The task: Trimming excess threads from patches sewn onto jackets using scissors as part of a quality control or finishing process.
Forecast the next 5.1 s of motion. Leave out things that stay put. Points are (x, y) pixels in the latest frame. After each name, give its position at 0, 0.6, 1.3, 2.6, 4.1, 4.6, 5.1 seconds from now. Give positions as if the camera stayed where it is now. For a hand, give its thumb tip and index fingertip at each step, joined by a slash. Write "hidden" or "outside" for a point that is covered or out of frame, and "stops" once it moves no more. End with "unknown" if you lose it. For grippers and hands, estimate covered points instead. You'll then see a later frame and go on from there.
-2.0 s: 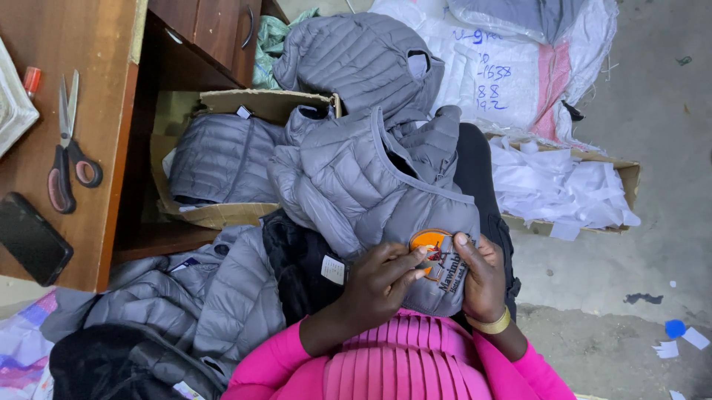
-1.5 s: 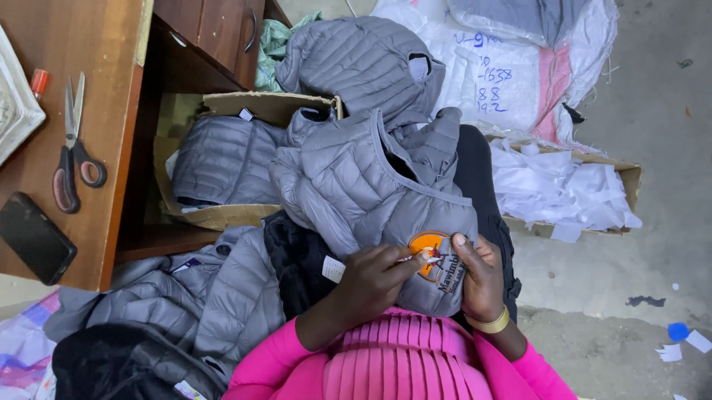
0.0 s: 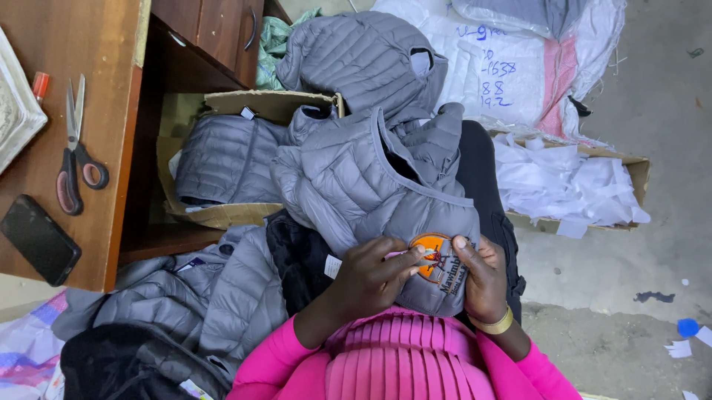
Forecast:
small thread snips: (412, 257) (410, 254) (411, 252) (411, 253) (411, 255) (408, 249) (395, 243)
left hand: (416, 267)/(422, 256) (416, 267)/(420, 257) (415, 267)/(421, 254) (416, 266)/(422, 256) (417, 265)/(422, 250) (415, 257)/(423, 255) (406, 254)/(406, 222)
right hand: (460, 242)/(452, 245) (460, 241)/(454, 247) (460, 241)/(453, 247) (460, 241)/(454, 247) (463, 238)/(456, 244) (460, 241)/(452, 246) (468, 236)/(446, 229)

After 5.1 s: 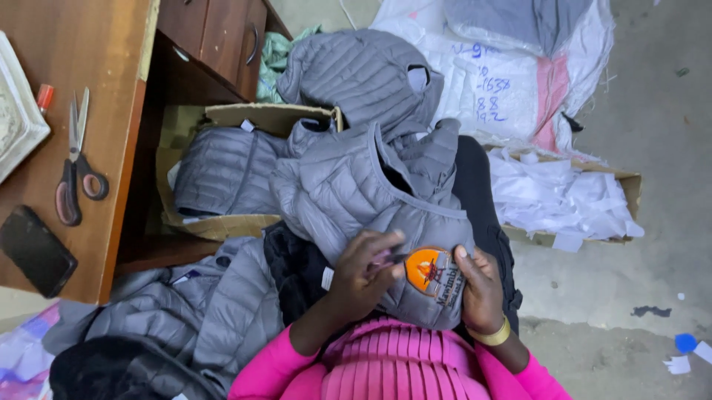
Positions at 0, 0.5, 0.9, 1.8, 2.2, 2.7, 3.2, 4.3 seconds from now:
small thread snips: (388, 259) hidden hidden (408, 268) stops
left hand: (399, 269)/(399, 238) (374, 207)/(359, 174) (391, 228)/(402, 204) (403, 279)/(411, 262) stops
right hand: (460, 251)/(439, 244) (473, 238)/(445, 249) (463, 244)/(446, 235) (459, 234)/(437, 237) (453, 240)/(437, 243) stops

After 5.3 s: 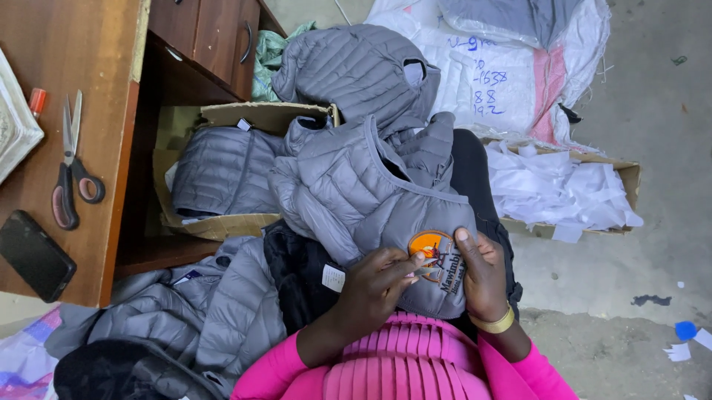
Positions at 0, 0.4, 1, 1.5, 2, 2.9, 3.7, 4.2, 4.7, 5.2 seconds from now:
left hand: (412, 280)/(423, 262) (419, 283)/(423, 259) (420, 282)/(423, 257) (415, 279)/(425, 264) (411, 277)/(415, 259) (406, 275)/(407, 258) (409, 279)/(411, 260) (406, 275)/(414, 268) stops
right hand: (463, 234)/(450, 249) (464, 233)/(445, 242) (464, 233)/(447, 243) (464, 234)/(445, 243) (463, 237)/(446, 241) (472, 238)/(445, 234) (472, 234)/(449, 242) (472, 233)/(446, 235) stops

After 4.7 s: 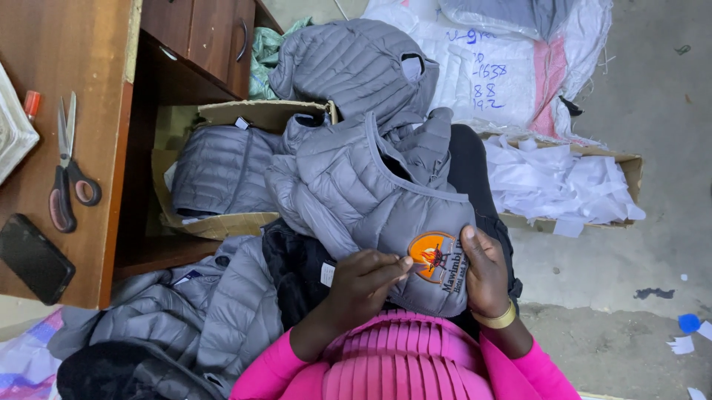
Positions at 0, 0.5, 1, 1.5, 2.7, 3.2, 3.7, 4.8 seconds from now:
small thread snips: (412, 267) (415, 265) (414, 267) (415, 267) (417, 267) (419, 266) (422, 279) (424, 278)
left hand: (401, 276)/(410, 265) (406, 273)/(412, 262) (405, 269)/(413, 266) (404, 269)/(412, 267) (407, 275)/(417, 265) (407, 275)/(417, 261) (416, 290)/(422, 270) (417, 290)/(424, 275)
right hand: (469, 229)/(442, 231) (468, 228)/(444, 232) (469, 230)/(450, 239) (470, 230)/(451, 240) (469, 231)/(447, 239) (470, 229)/(450, 244) (471, 228)/(448, 233) (470, 231)/(444, 231)

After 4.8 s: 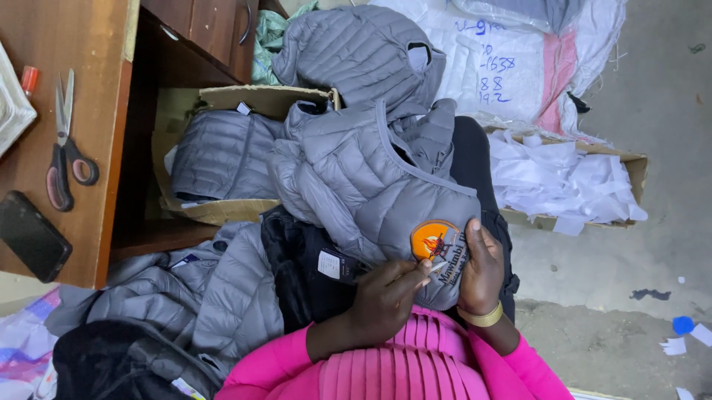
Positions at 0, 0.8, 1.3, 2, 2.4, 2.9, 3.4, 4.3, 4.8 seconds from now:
gray puffer jacket with orange patch: (379, 189) (378, 190) (379, 189) (379, 190) (377, 191) (377, 193) (371, 202) (370, 198) (368, 195)
small thread snips: (428, 270) (415, 268) (418, 268) (418, 270) (418, 266) (397, 282) (402, 271) (410, 250) (407, 247)
left hand: (420, 282)/(429, 267) (408, 278)/(411, 260) (410, 278)/(414, 259) (411, 278)/(414, 260) (412, 276)/(414, 257) (416, 288)/(400, 240) (352, 240)/(353, 201) (406, 261)/(430, 253) (417, 258)/(429, 250)
right hand: (477, 224)/(450, 224) (481, 240)/(453, 239) (484, 242)/(458, 252) (483, 240)/(455, 249) (480, 240)/(453, 242) (478, 239)/(448, 240) (468, 232)/(447, 226) (454, 226)/(455, 247) (454, 222)/(451, 238)

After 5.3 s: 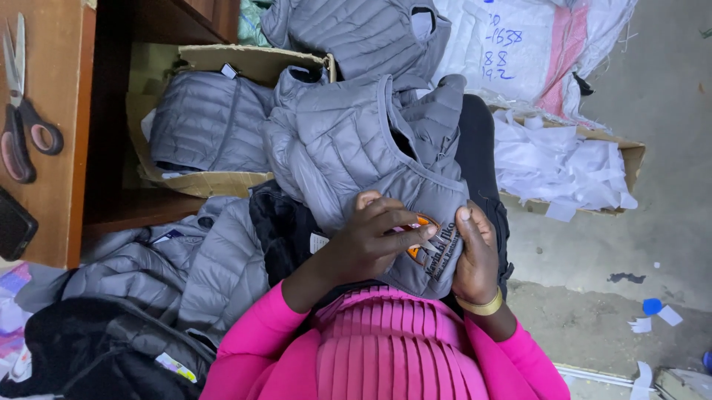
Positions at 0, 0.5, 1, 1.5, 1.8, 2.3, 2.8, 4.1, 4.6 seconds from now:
small thread snips: (409, 228) (409, 225) (408, 228) (411, 231) (412, 232) (414, 228) (424, 245) (429, 254) (429, 253)
left hand: (419, 238)/(430, 235) (416, 231)/(432, 233) (411, 231)/(432, 230) (414, 235)/(437, 234) (413, 236)/(436, 234) (419, 236)/(436, 233) (427, 257)/(438, 245) (425, 265)/(441, 253) (426, 264)/(444, 249)
right hand: (463, 204)/(457, 220) (463, 205)/(453, 225) (463, 209)/(456, 230) (462, 210)/(458, 234) (462, 211)/(458, 235) (466, 204)/(457, 224) (484, 202)/(461, 209) (480, 205)/(462, 219) (481, 206)/(462, 221)

